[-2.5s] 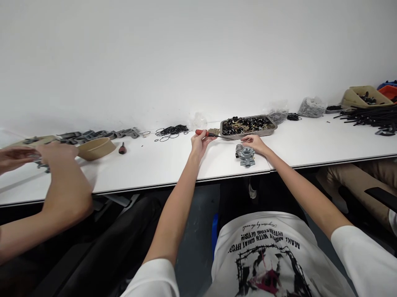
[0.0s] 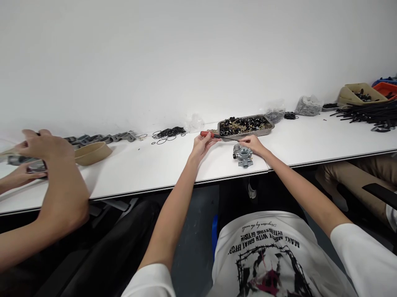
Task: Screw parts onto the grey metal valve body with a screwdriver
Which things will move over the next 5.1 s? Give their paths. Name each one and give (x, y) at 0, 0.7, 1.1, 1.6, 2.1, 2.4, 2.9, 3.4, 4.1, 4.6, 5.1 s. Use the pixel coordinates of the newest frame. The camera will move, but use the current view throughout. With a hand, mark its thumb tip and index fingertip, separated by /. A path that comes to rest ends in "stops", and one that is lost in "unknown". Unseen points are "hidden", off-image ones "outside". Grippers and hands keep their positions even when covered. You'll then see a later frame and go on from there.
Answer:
red-handled screwdriver: (216, 136) (216, 136) (217, 136) (215, 134) (211, 132) (207, 126) (219, 134) (221, 137) (245, 128) stops
left hand: (212, 129)/(212, 133) (212, 130)/(212, 133) (214, 131)/(212, 133) (211, 129)/(210, 131) (205, 125)/(204, 129) (202, 119)/(201, 121) (223, 130)/(217, 130) (226, 132)/(220, 132) (253, 131)/(254, 117) (254, 128)/(255, 118) (249, 120)/(249, 112)
right hand: (239, 143)/(236, 143) (238, 145)/(237, 145) (238, 145)/(238, 147) (239, 139)/(238, 137) (241, 159)/(245, 153) (241, 162)/(245, 159) stops

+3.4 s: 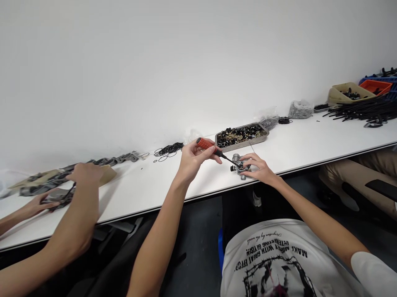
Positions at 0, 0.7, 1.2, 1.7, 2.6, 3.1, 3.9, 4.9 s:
red-handled screwdriver: (215, 151) (236, 141) (236, 144) stops
left hand: (219, 146)/(214, 146) (244, 143)/(244, 129) (244, 141)/(244, 131) (239, 134)/(239, 125) (242, 136)/(241, 130) (241, 135)/(245, 131) (244, 136)/(248, 134) (242, 138)/(244, 137)

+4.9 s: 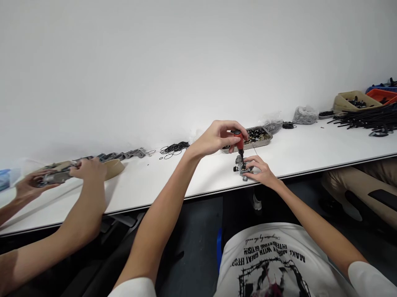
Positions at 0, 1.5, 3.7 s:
red-handled screwdriver: (240, 146) (240, 144) (216, 158)
grey metal valve body: (243, 167) (244, 167) (342, 132)
left hand: (246, 140)/(248, 139) (246, 137)/(249, 132) (208, 154)/(207, 152)
right hand: (243, 173)/(246, 171) (243, 173)/(245, 170) (339, 120)/(343, 126)

